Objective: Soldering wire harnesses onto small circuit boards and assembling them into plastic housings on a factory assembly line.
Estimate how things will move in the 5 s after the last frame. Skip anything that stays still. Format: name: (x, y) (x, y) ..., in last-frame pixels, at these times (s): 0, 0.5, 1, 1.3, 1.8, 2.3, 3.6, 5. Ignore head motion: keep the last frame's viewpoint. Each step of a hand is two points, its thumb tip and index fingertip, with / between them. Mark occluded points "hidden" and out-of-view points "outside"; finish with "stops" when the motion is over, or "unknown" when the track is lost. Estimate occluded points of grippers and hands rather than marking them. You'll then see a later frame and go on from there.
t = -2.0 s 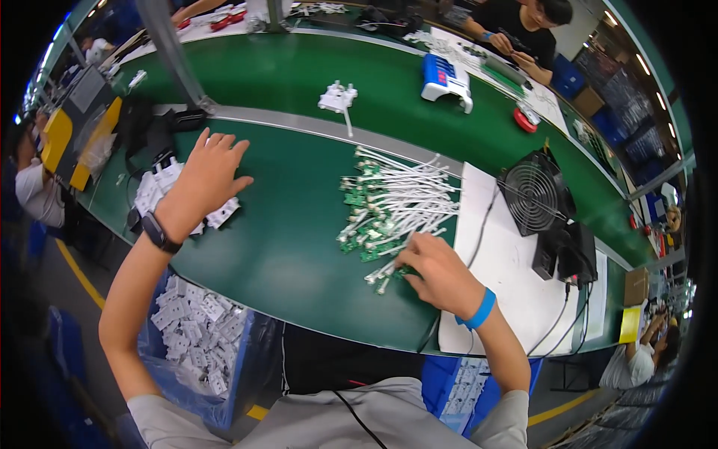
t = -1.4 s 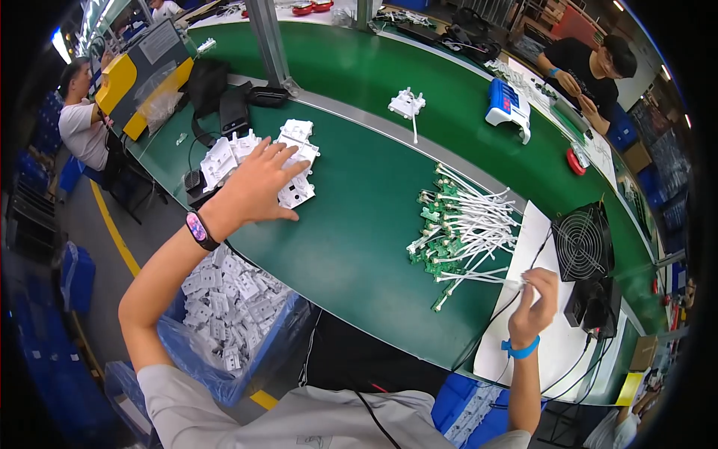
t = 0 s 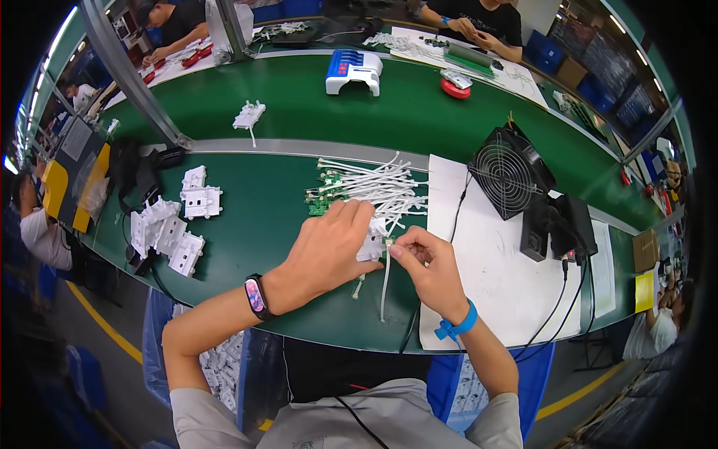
white plastic housing: (369, 240) (407, 240) (455, 201) (479, 211) (460, 223) (467, 221) (467, 209) (459, 211)
green circuit board with white wire: (387, 269) (425, 276) (474, 230) (494, 223) (468, 224) (475, 223) (474, 211) (468, 212)
black soldering iron: (564, 228) (564, 228) (564, 228) (564, 228) (564, 228) (570, 241) (571, 254) (517, 232)
left hand: (373, 261)/(367, 214) (409, 264)/(413, 218) (467, 211)/(463, 197) (490, 213)/(485, 206) (469, 221)/(463, 198) (474, 222)/(475, 203) (469, 216)/(473, 187) (450, 225)/(466, 207)
right hand: (389, 249)/(393, 253) (426, 249)/(425, 239) (472, 242)/(469, 234) (472, 247)/(477, 240) (546, 235)/(556, 245) (558, 228)/(561, 229) (568, 240)/(569, 249) (508, 224)/(513, 228)

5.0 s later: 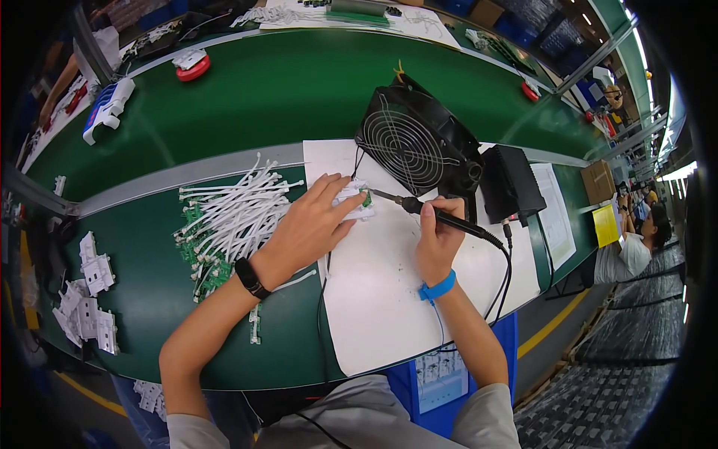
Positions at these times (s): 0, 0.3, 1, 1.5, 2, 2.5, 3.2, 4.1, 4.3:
green circuit board with white wire: (366, 200) (365, 199) (355, 201) (361, 197) (375, 190) stops
black soldering iron: (435, 213) (444, 216) (444, 229) (450, 229) (439, 232) (432, 228) (440, 232) (437, 222) (449, 223)
left hand: (348, 220)/(362, 194) (346, 220)/(359, 195) (336, 219)/(357, 196) (339, 226)/(363, 191) (360, 235)/(364, 209) stops
right hand: (421, 204)/(430, 207) (430, 205)/(439, 210) (412, 219)/(423, 218) (423, 216)/(433, 216) (415, 220)/(431, 220) (410, 218)/(424, 221) (425, 218)/(437, 224) (426, 205)/(433, 218) (440, 204)/(446, 219)

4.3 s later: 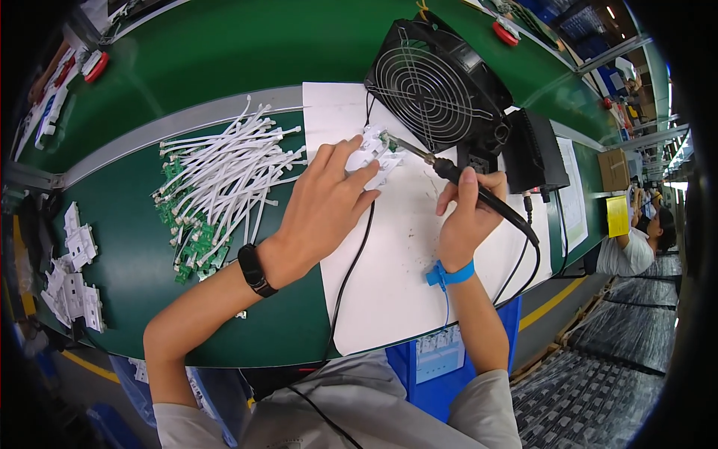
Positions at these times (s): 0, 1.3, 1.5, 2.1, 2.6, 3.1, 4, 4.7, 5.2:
white plastic housing: (374, 157) (369, 150) (370, 153) (38, 323) hidden hidden hidden hidden hidden
green circuit board with white wire: (387, 141) (384, 137) (388, 139) (59, 291) hidden hidden hidden hidden hidden
black soldering iron: (471, 187) (559, 213) (537, 164) (520, 151) stops
white plastic housing: (81, 247) (81, 247) (81, 247) (81, 247) (81, 247) (84, 242) (79, 233) (122, 250) (78, 258)
green circuit board with white wire: hidden hidden hidden hidden hidden hidden hidden (194, 215) (229, 245)
left hand: (369, 192)/(374, 166) (371, 193)/(371, 167) (370, 193)/(370, 166) (363, 179)/(370, 126) (179, 93)/(146, 56) (109, 244)/(90, 212) (113, 209)/(81, 197) (132, 167)/(171, 132) (149, 169)/(144, 126)
right hand: (463, 165)/(468, 182) (560, 195)/(557, 209) (524, 139)/(525, 152) (486, 176)/(498, 172) (400, 238)/(405, 231) (173, 204)/(167, 181) (218, 78)/(226, 71) (211, 211)/(207, 178) (238, 216)/(236, 213)

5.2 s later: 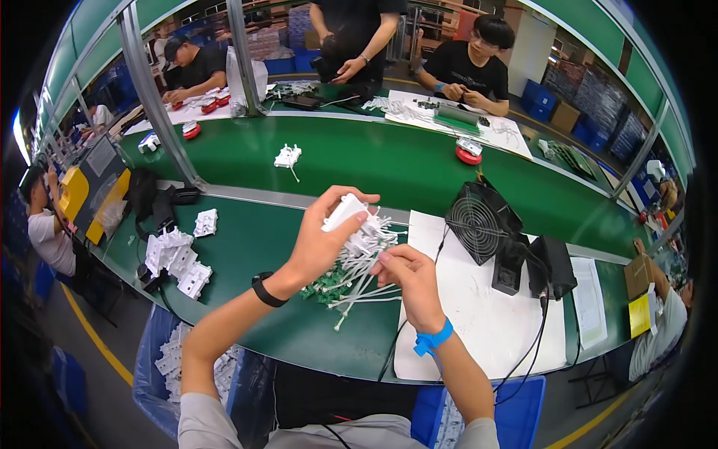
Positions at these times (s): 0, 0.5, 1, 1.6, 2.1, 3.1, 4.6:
white plastic housing: (349, 218) (358, 236) (360, 243) (356, 267) (356, 261) (424, 237) (442, 296)
green circuit board with white wire: (369, 269) (374, 281) (390, 283) (382, 288) (386, 278) (432, 237) (451, 294)
left hand: (363, 214)/(365, 197) (370, 227)/(369, 210) (367, 237)/(365, 219) (369, 267)/(367, 246) (370, 254)/(369, 246) (428, 231)/(425, 216) (445, 295)/(448, 282)
right hand: (383, 255)/(379, 256) (386, 256)/(384, 261) (385, 256)/(378, 256) (379, 267)/(375, 260) (388, 256)/(381, 248) (408, 282)/(408, 262) (523, 251)/(529, 254)

